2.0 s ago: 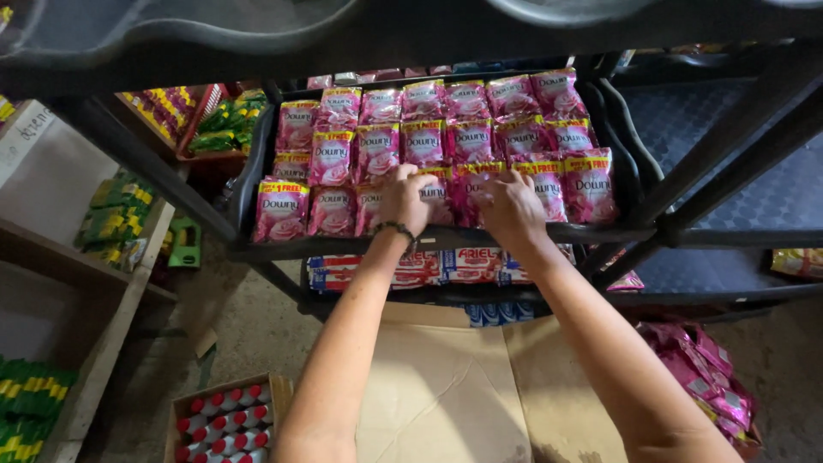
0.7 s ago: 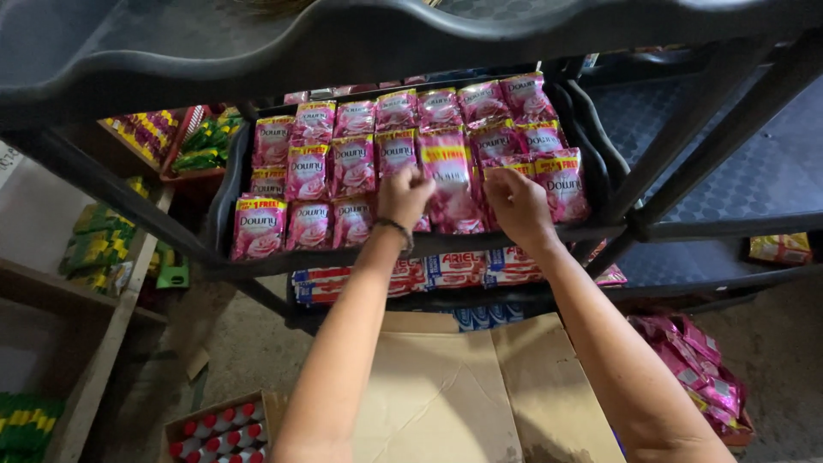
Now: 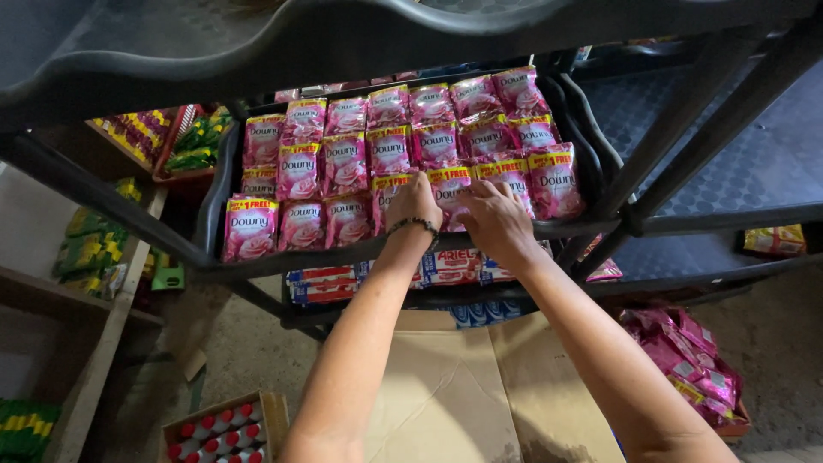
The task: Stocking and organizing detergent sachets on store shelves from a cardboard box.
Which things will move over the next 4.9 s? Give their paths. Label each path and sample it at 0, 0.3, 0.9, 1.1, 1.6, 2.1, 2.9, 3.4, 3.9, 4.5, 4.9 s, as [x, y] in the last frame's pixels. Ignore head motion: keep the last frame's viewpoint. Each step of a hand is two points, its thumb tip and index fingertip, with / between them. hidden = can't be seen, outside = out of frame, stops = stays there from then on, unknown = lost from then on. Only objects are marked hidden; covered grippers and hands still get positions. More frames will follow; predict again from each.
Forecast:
flattened cardboard sheet: [469, 404] [469, 404] [469, 404] [469, 404] [466, 424] [462, 442] outside outside [455, 462] [449, 422] [435, 414]
left hand: [425, 201]/[423, 191] [442, 191]/[446, 196] [465, 236]/[457, 238] [491, 263]/[474, 242] [480, 451]/[464, 420] [477, 455]/[464, 427] outside/[464, 455] outside outside outside/[535, 456] outside/[522, 461]
right hand: [459, 218]/[456, 204] [463, 204]/[452, 184] [461, 212]/[452, 190] [463, 201]/[454, 184] [549, 416]/[559, 385] [558, 430]/[559, 412] [566, 447]/[585, 431] [573, 451]/[584, 436] [568, 450]/[578, 438] [627, 418]/[626, 411] [654, 392]/[647, 365]

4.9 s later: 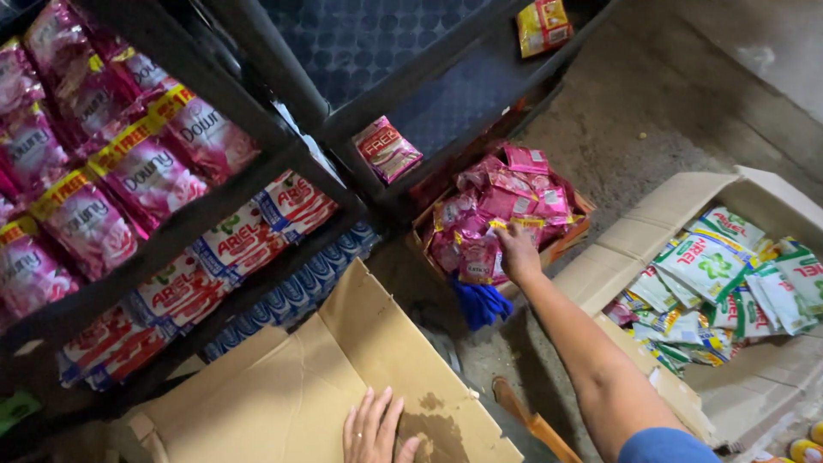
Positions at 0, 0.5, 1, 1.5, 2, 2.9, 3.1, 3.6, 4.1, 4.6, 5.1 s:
pink Downy sachet pack: [525, 233] [511, 221] [466, 222] [334, 442] [344, 439] [337, 440] [336, 444] [340, 445] outside [306, 447] outside
flattened cardboard sheet: [315, 405] [311, 402] [325, 399] [328, 448] stops
left hand: [420, 439]/[401, 402] [424, 438]/[401, 404] [408, 426]/[397, 396] [317, 425]/[325, 417] [324, 417]/[321, 403] [300, 427]/[315, 420] [311, 421]/[325, 428] [318, 427]/[334, 428] [340, 458]/outside [285, 425]/[314, 404] [295, 442]/[309, 426]
right hand: [508, 251]/[493, 231] [496, 218]/[496, 220] [481, 227]/[473, 204] [370, 453]/[356, 433] [365, 426]/[368, 422] [365, 395]/[368, 395] [349, 397]/[348, 395] [346, 384]/[339, 389] [318, 408]/[309, 395] [328, 440]/[327, 431] outside

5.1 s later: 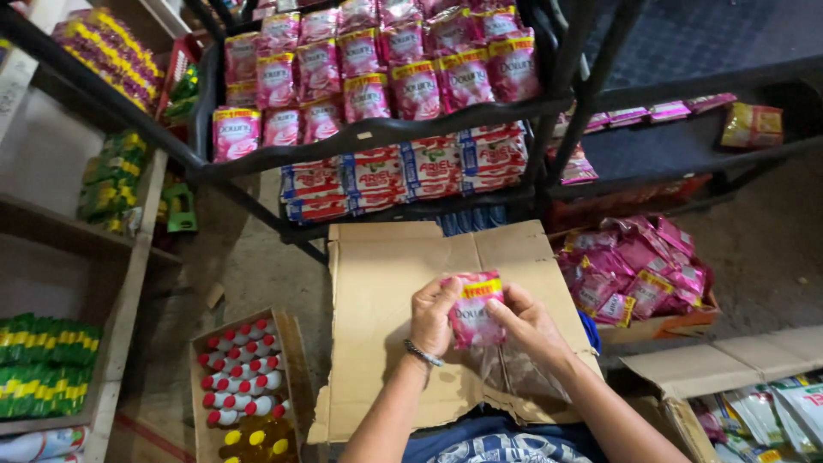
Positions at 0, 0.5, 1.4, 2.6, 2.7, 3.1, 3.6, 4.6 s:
pink Downy sachet pack: [475, 309] [476, 294] [471, 303] [491, 285] [489, 288] [490, 306] [477, 315] hidden
pink Downy sachet pack: hidden hidden [639, 277] [599, 211] [569, 219] [497, 250] [498, 292] [491, 301]
left hand: [459, 275]/[467, 274] [465, 279]/[473, 281] [455, 301]/[460, 290] [465, 277]/[480, 268] [463, 277]/[476, 267] [461, 287]/[474, 278] [464, 291]/[467, 278] [468, 289]/[478, 283]
right hand: [482, 304]/[480, 302] [493, 262]/[477, 265] [609, 279]/[618, 271] [627, 202]/[630, 188] [597, 206]/[602, 184] [519, 255]/[531, 230] [517, 312]/[514, 285] [491, 271]/[489, 266]

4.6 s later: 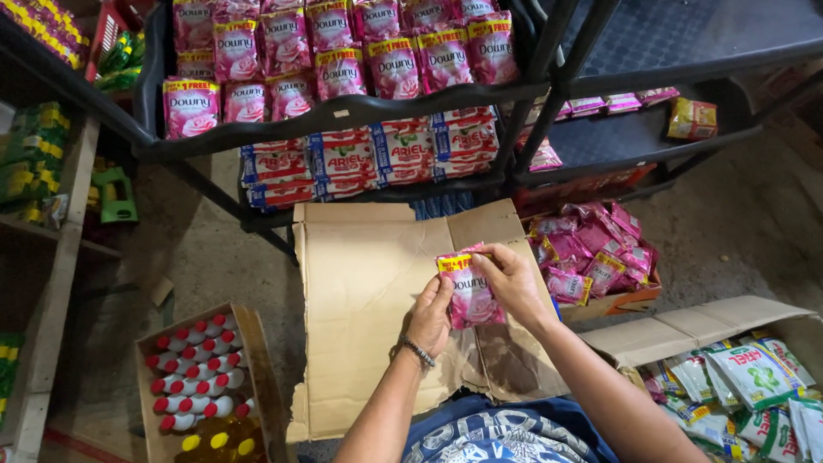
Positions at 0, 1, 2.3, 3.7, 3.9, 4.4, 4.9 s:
pink Downy sachet pack: [471, 288] [467, 300] [449, 315] [448, 270] [448, 273] [450, 272] [457, 279]
left hand: [447, 277]/[456, 272] [452, 279]/[447, 269] [433, 292]/[438, 289] [431, 285]/[427, 261] [429, 288]/[428, 262] [430, 290]/[438, 273] [436, 292]/[442, 279]
right hand: [471, 259]/[469, 253] [470, 271]/[468, 266] [446, 293]/[442, 286] [462, 282]/[454, 261] [461, 282]/[452, 263] [473, 269]/[461, 257] [468, 278]/[467, 256]

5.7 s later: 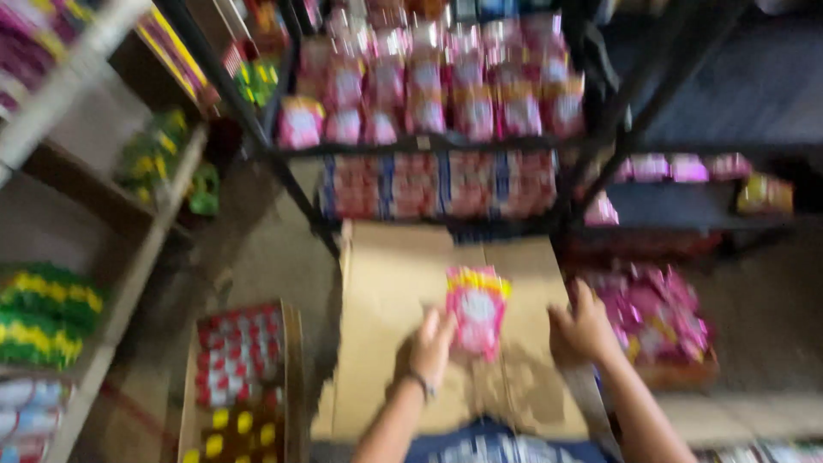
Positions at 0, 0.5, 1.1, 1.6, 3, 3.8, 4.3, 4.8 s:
pink Downy sachet pack: [477, 313] [471, 304] [492, 280] [488, 284] [475, 304] [479, 304] [490, 282] [485, 286]
flattened cardboard sheet: [453, 334] [453, 360] [458, 349] stops
left hand: [457, 313]/[450, 309] [444, 312]/[449, 298] [461, 286]/[464, 260] [461, 292]/[469, 276] [446, 266]/[463, 265] [460, 276]/[469, 272] [470, 319]/[463, 301] [461, 320]/[462, 315]
right hand: [552, 305]/[574, 279] [561, 335]/[564, 311] [508, 300]/[504, 272] [515, 269]/[502, 257] [489, 286]/[490, 273] [499, 277]/[495, 278] [518, 266]/[512, 267] [511, 270]/[506, 269]

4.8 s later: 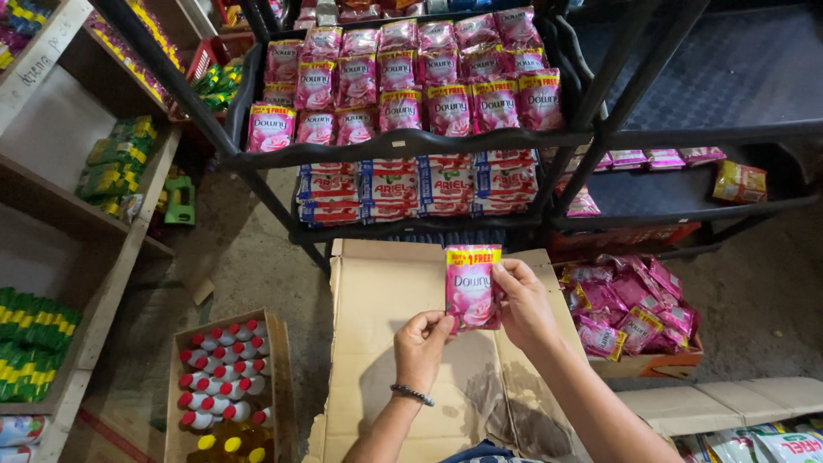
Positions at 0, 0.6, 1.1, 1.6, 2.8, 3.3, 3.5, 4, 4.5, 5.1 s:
pink Downy sachet pack: [473, 287] [449, 268] [396, 169] [354, 85] [357, 115] [362, 118] [360, 118] [354, 117] stops
flattened cardboard sheet: [444, 358] [444, 358] [444, 358] [444, 358] [444, 358] [444, 358] [444, 358] [444, 358] [452, 320] [454, 338]
left hand: [451, 323]/[451, 317] [429, 282]/[428, 277] [372, 183]/[382, 180] [331, 98]/[335, 99] [344, 128]/[338, 134] [348, 120]/[346, 107] [345, 134]/[356, 111] [362, 130]/[346, 99] [445, 322]/[436, 301] [442, 331]/[426, 311]
right hand: [499, 269]/[494, 269] [475, 244]/[467, 244] [413, 144]/[411, 141] [367, 87]/[372, 71] [360, 128]/[364, 121] [367, 134]/[366, 117] [369, 137]/[366, 119] [376, 117]/[371, 104] [544, 262]/[554, 250] [541, 310]/[556, 291]

